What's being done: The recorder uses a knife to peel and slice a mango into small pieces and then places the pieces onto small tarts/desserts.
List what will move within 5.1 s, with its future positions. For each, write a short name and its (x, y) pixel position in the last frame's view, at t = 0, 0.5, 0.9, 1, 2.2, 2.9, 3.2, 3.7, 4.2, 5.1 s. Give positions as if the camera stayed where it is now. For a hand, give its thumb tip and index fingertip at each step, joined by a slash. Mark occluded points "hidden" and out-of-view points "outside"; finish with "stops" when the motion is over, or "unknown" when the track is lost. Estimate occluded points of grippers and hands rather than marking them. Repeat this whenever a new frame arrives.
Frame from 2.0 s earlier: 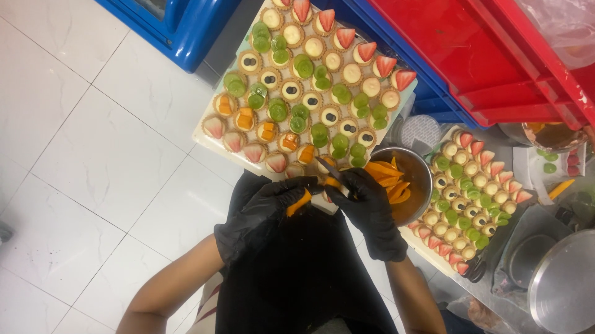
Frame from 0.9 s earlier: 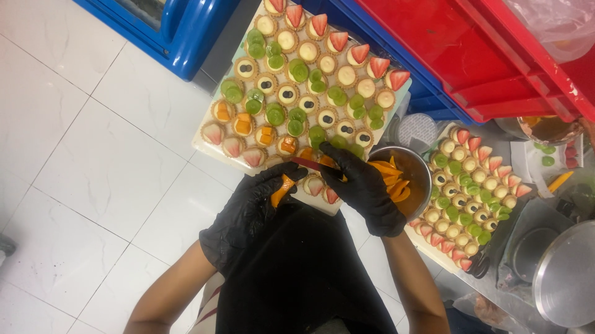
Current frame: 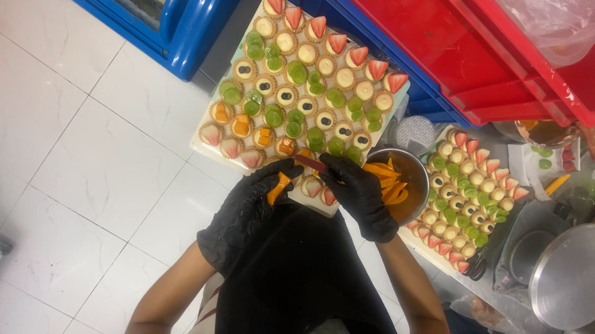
knife with orange handle: (324, 170) (327, 188) (336, 197) (341, 197) (350, 177) (333, 200) (339, 205) (347, 205) (357, 186) (366, 195)
mango slice: (278, 187) (308, 191) (320, 195) (323, 196) (293, 195) (321, 194) (326, 195) (332, 201) (320, 200) (314, 180)
small mango piece: hidden hidden hidden hidden hidden hidden hidden (337, 194) (346, 187) (339, 176)
left hand: (286, 196)/(298, 170) (308, 187)/(320, 168) (322, 193)/(334, 174) (326, 194)/(338, 178) (300, 188)/(312, 175) (317, 194)/(330, 182) (323, 198)/(336, 184) (333, 199)/(347, 190) (324, 199)/(335, 191) (310, 181)/(323, 166)
right hand: (324, 177)/(326, 158) (332, 213)/(326, 182) (339, 216)/(334, 189) (341, 215)/(338, 189) (345, 186)/(351, 179) (344, 218)/(336, 185) (347, 227)/(343, 190) (371, 202)/(351, 190) (346, 197)/(356, 188) (352, 194)/(353, 179)

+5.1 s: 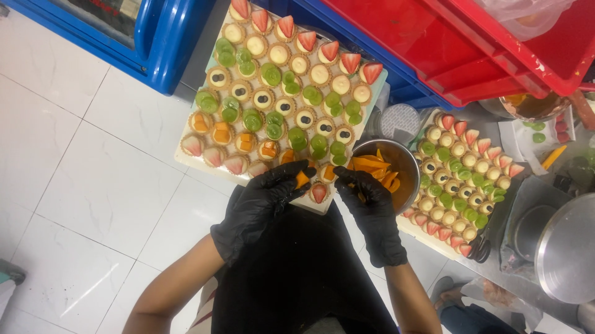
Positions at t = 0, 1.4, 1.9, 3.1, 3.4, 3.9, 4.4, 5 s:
knife with orange handle: (354, 187) (381, 70) (378, 72) (473, 225) (461, 213) (428, 195) (391, 183) (374, 166)
mango slice: (302, 179) (377, 85) hidden (370, 89) stops
long mango slice: hidden hidden hidden hidden (420, 181) (399, 189) (375, 182) (364, 176)
left hand: (291, 179)/(304, 163) (293, 133)/(302, 123) (271, 146)/(282, 131) (391, 162)/(384, 163) (414, 189)/(412, 181) (399, 182)/(405, 179) (373, 174)/(372, 186) (357, 160)/(354, 175)
right hand: (340, 188)/(339, 173) (377, 88)/(384, 78) (376, 83)/(381, 75) (465, 229)/(460, 211) (473, 220)/(460, 201) (425, 211)/(431, 180) (384, 199)/(387, 170) (388, 131)/(389, 116)

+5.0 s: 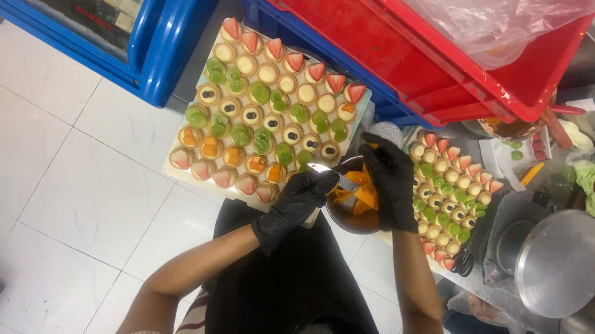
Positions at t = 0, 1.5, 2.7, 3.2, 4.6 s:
knife with orange handle: (350, 186) (329, 197) (335, 196) (333, 183) (342, 181)
long mango slice: (340, 195) (314, 188) (300, 195) (295, 189) (307, 184)
small mango piece: hidden hidden (313, 183) (329, 97) (331, 97)
left hand: (333, 179)/(331, 194) (310, 188)/(322, 178) (302, 176)/(309, 204) (296, 170)/(307, 178) (298, 182)/(313, 171)
right hand: (363, 151)/(364, 137) (354, 207)/(338, 179) (319, 193)/(317, 172) (337, 103)/(339, 94) (353, 196)/(345, 179)

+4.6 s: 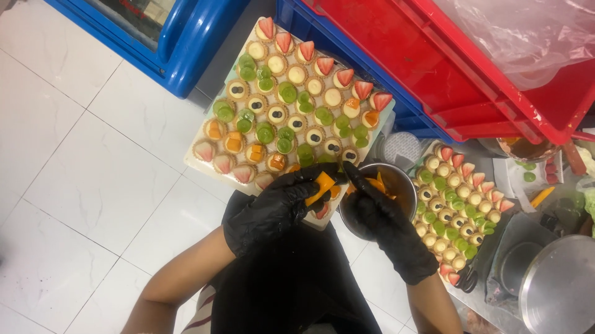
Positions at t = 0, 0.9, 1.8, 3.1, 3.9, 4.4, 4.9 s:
knife with orange handle: (352, 186) (352, 186) (346, 183) (333, 191) (315, 176) (334, 184) (328, 175)
long mango slice: (320, 187) (313, 199) (308, 188) (323, 176) (305, 184) (304, 182) (297, 175)
small mango piece: hidden (331, 191) (352, 101) (353, 108) stops
left hand: (312, 185)/(326, 174) (316, 179)/(329, 196) (309, 172)/(329, 170) (314, 184)/(324, 164) (301, 167)/(318, 167) (302, 165)/(321, 167) (294, 156)/(316, 158)
right hand: (363, 203)/(356, 185) (331, 204)/(332, 171) (353, 114)/(357, 90) (338, 205)/(330, 170) (326, 193)/(319, 167) (342, 101)/(346, 89) (350, 101)/(346, 91)

